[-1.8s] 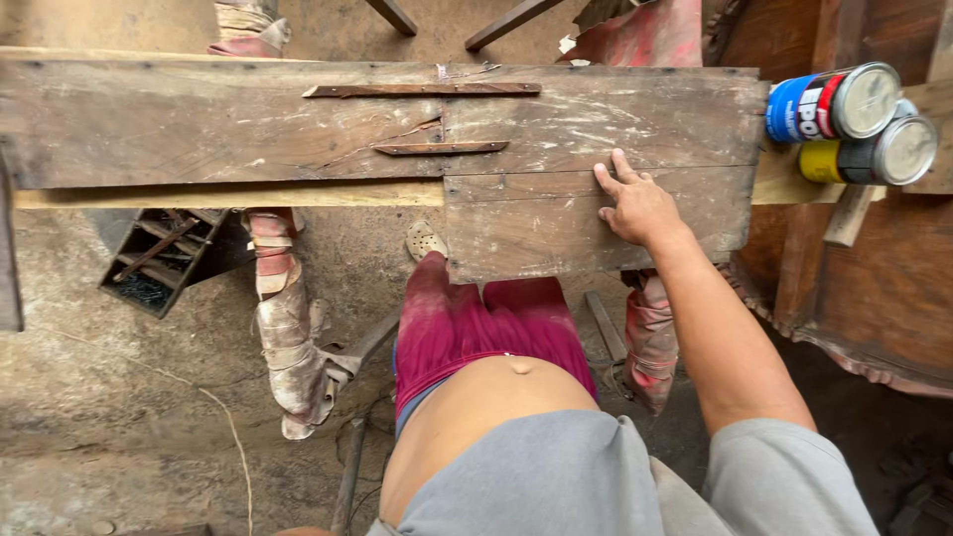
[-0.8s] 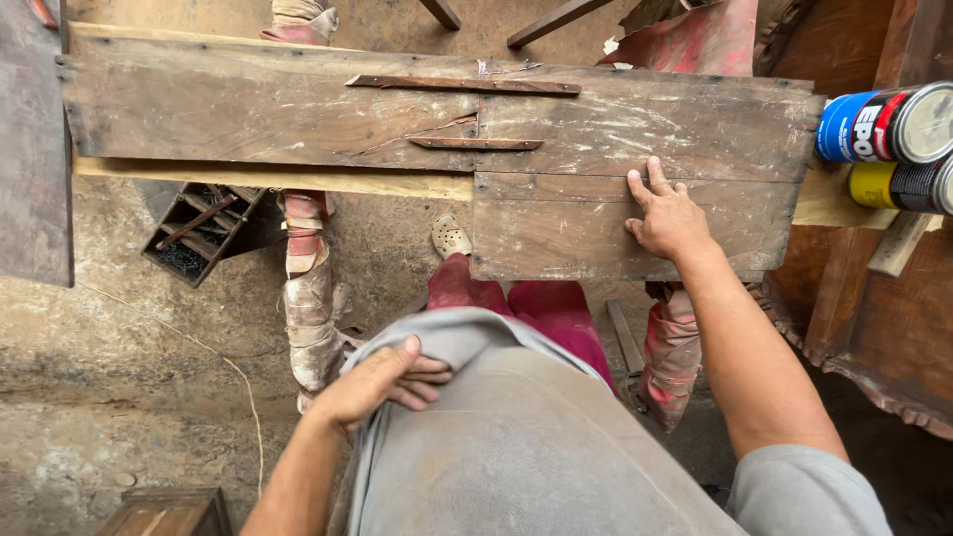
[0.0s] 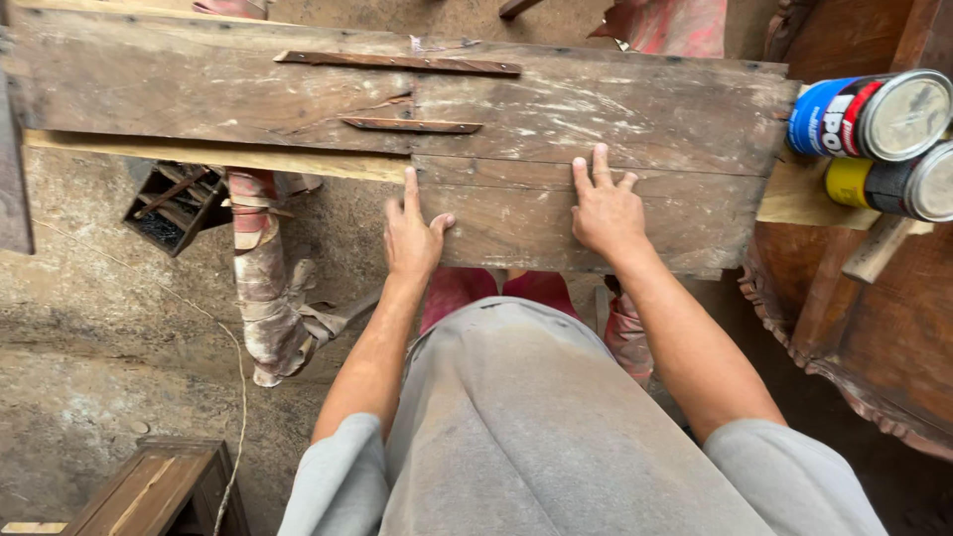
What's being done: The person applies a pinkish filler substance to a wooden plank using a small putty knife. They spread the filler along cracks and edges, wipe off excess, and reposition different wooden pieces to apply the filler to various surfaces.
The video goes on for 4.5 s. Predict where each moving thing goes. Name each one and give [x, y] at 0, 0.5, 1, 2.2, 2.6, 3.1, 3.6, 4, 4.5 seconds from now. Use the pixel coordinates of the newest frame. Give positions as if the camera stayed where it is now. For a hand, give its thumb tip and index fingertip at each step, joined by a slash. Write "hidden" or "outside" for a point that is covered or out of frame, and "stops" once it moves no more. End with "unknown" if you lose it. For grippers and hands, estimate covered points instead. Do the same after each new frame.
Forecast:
short brown wooden plank: [584, 217] [582, 212] [581, 213] [573, 221] [564, 220] [542, 237] [481, 226] stops
long joined plank with two wooden strips: [380, 98] [380, 98] [380, 98] [380, 98] [380, 98] [380, 98] [380, 98] [380, 98] [315, 126]
left hand: [450, 223]/[405, 171] [529, 247]/[517, 165] [532, 252]/[519, 167] [431, 238]/[383, 205] [431, 237]/[388, 205] [429, 256]/[381, 224] [387, 250]/[338, 216] [262, 239]/[196, 201] [95, 168]/[99, 177]
right hand: [576, 215]/[578, 161] [573, 206]/[570, 163] [713, 210]/[750, 191] [641, 203]/[679, 141] [588, 183]/[612, 128] [531, 207]/[530, 156] [508, 295]/[476, 229] [496, 290]/[455, 227] [495, 283]/[461, 225]

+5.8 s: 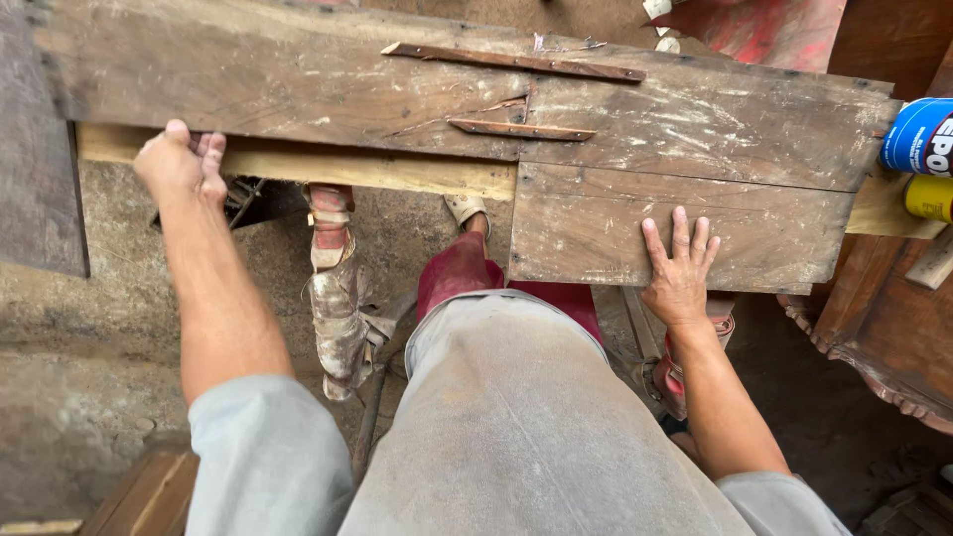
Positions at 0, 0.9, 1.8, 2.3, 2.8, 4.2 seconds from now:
short brown wooden plank: [677, 228] [669, 232] [663, 230] [664, 229] [644, 213] [630, 211]
long joined plank with two wooden strips: [479, 97] [472, 95] [446, 96] stops
left hand: [178, 128]/[184, 128] [452, 19]/[431, 26] [480, 59]/[479, 22] [550, 264]/[581, 210] [536, 280]/[575, 210] [496, 206]/[438, 169]
right hand: [647, 275]/[644, 224] [643, 268]/[633, 222] [636, 261]/[625, 219] [642, 251]/[625, 205] [812, 214]/[846, 202] [784, 198]/[802, 191]

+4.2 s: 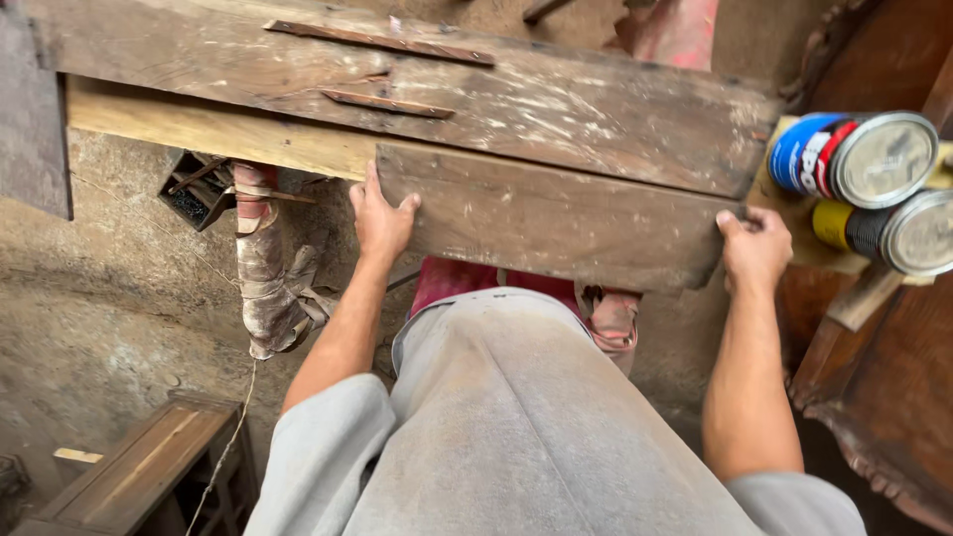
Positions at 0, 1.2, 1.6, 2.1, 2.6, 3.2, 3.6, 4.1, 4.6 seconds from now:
short brown wooden plank: [558, 219] [636, 191] [636, 191] [636, 191] [636, 191] [636, 191] [636, 191] [636, 191] [592, 174]
small putty knife: hidden [43, 284] [38, 257] outside outside [13, 232] [77, 251] [449, 251] [644, 376]
left hand: [416, 198]/[363, 159] [78, 294]/[59, 295] [72, 282]/[75, 279] [66, 274]/[47, 277] [102, 277]/[34, 276] [101, 281]/[31, 279] [79, 296]/[29, 291] [317, 274]/[315, 244] [429, 241]/[391, 202]
right hand: [722, 218]/[744, 212] [283, 231]/[283, 196] [95, 294]/[92, 279] [27, 230]/[19, 225] outside/[1, 198] [27, 219]/[25, 222] [111, 251]/[114, 244] [477, 274]/[476, 261] [638, 382]/[642, 376]

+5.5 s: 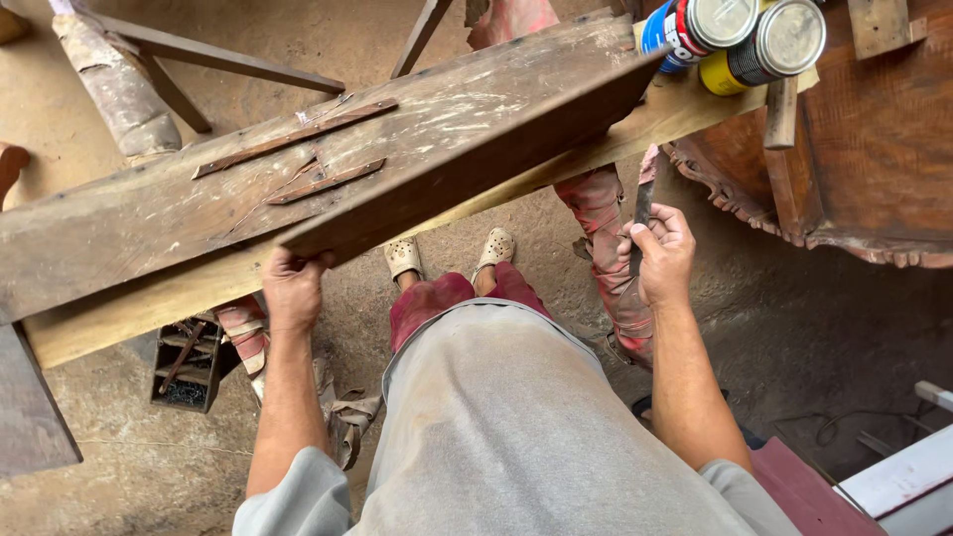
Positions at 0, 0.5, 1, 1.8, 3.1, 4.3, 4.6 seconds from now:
short brown wooden plank: [469, 161] [462, 146] [456, 169] [458, 161] [458, 179] [461, 170] [459, 169]
small putty knife: [642, 208] [631, 198] [638, 204] [638, 202] [635, 155] [681, 159] [666, 160]
left hand: [334, 252]/[323, 238] [314, 240]/[301, 225] [294, 245]/[290, 234] [351, 230]/[340, 215] [365, 232]/[357, 220] [356, 231]/[359, 213] [360, 227]/[359, 212]
right hand: [637, 224]/[644, 208] [625, 216]/[633, 212] [630, 225]/[636, 219] [630, 230]/[634, 211] [615, 184]/[642, 163] [680, 186]/[689, 165] [669, 184]/[676, 165]

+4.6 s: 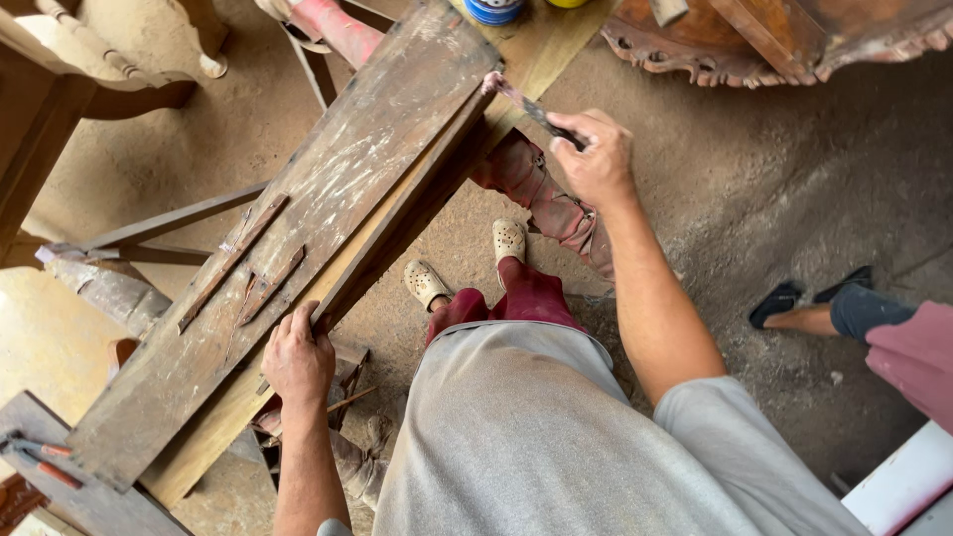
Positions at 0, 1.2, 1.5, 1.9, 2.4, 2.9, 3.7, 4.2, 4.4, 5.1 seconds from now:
short brown wooden plank: [399, 208] [403, 213] [401, 217] [400, 221] [400, 221] [401, 220] [399, 224] [310, 186] [265, 180] [343, 218]
small putty knife: [538, 113] [540, 99] [535, 95] [518, 123] [509, 141] [517, 134] [494, 135] [435, 198] [431, 237] [519, 276]
left hand: [319, 315]/[312, 303] [316, 318]/[310, 300] [318, 318]/[312, 302] [318, 315]/[312, 301] [317, 313]/[311, 298] [319, 314]/[312, 301] [318, 336]/[312, 314] [329, 308]/[305, 302] [339, 299]/[315, 289] [302, 277]/[283, 262]
right hand: [555, 133]/[548, 113] [556, 128]/[550, 104] [558, 121]/[549, 95] [535, 148]/[525, 126] [537, 152]/[522, 135] [536, 159]/[523, 142] [516, 164]/[498, 142] [469, 221]/[451, 204] [454, 257]/[443, 240] [532, 297]/[527, 280]

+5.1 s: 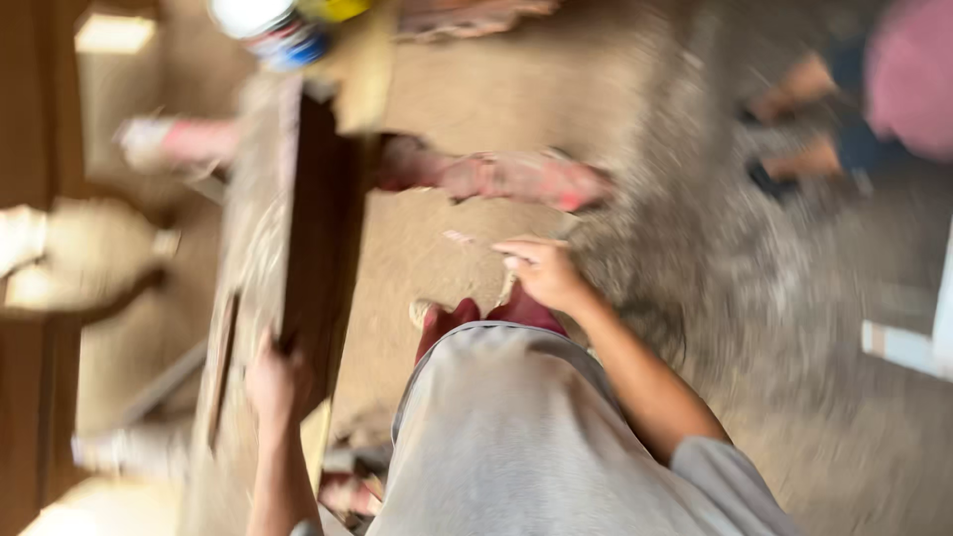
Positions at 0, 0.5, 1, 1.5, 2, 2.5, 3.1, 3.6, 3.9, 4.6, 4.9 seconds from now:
short brown wooden plank: [313, 268] [313, 227] [317, 221] [318, 214] [316, 211] [319, 216] [319, 216] [322, 221] [321, 215] [312, 227] [316, 225]
small putty knife: [485, 244] [434, 180] [364, 147] [358, 132] [340, 137] [342, 164] [339, 145] [340, 236] [319, 180] [359, 109] [377, 75]
left hand: [298, 337]/[278, 331] [300, 312]/[291, 298] [302, 304]/[296, 289] [305, 293]/[291, 278] [306, 291]/[292, 277] [305, 289]/[292, 274] [304, 292]/[294, 277] [307, 292]/[297, 277] [305, 294]/[299, 276] [317, 310]/[304, 284] [319, 307]/[309, 286]
right hand: [508, 258]/[495, 244] [458, 194]/[444, 175] [388, 160]/[376, 146] [386, 142]/[366, 128] [366, 150]/[344, 137] [369, 157]/[348, 150] [367, 163]/[342, 154] [367, 222]/[342, 217] [357, 191]/[332, 185] [385, 105]/[363, 96] [406, 100]/[387, 83]

